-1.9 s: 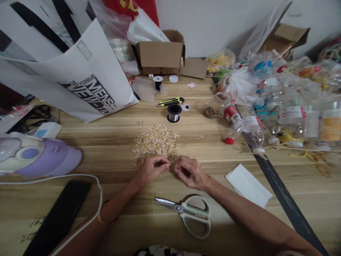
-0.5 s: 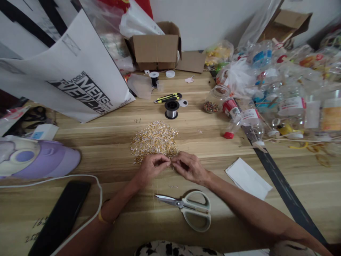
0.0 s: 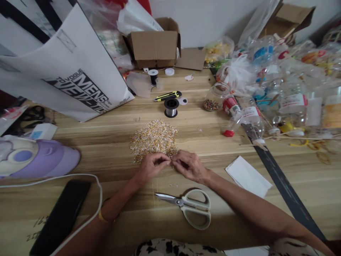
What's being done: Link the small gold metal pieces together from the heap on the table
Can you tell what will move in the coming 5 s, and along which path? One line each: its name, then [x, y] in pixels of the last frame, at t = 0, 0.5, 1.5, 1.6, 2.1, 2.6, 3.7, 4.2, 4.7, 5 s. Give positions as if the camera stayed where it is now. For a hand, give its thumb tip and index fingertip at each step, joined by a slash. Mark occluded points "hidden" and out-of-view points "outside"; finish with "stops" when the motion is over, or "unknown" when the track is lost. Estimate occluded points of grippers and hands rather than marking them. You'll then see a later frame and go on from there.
left hand: [170, 162]/[170, 164] [169, 161]/[170, 164] [169, 162]/[170, 164] [169, 162]/[170, 164] [169, 163]/[170, 165] [169, 162]/[170, 164] [170, 162]/[171, 164] [171, 161]/[172, 163] [172, 156]/[173, 157] [171, 158]/[172, 159]

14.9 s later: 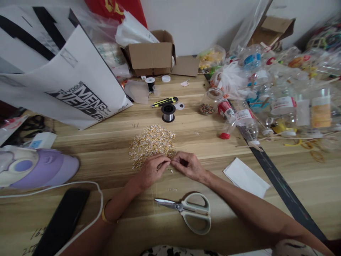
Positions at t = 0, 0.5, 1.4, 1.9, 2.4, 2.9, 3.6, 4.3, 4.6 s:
left hand: [169, 162]/[172, 164] [169, 162]/[169, 167] [170, 162]/[169, 167] [171, 170]/[172, 168] [174, 171]/[173, 172] [171, 171]/[172, 170] [171, 168]/[171, 170] [169, 166]/[170, 167] [169, 166]/[168, 168]

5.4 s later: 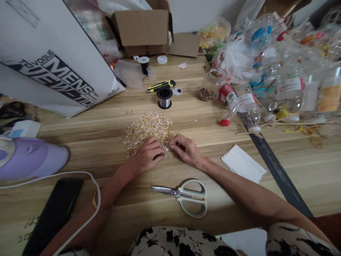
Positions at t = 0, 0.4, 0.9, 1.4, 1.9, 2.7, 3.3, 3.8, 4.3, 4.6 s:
left hand: [166, 155]/[165, 157] [166, 155]/[166, 158] [167, 159]/[167, 160] [169, 160]/[169, 161] [167, 158]/[166, 159] [169, 160]/[168, 162] stops

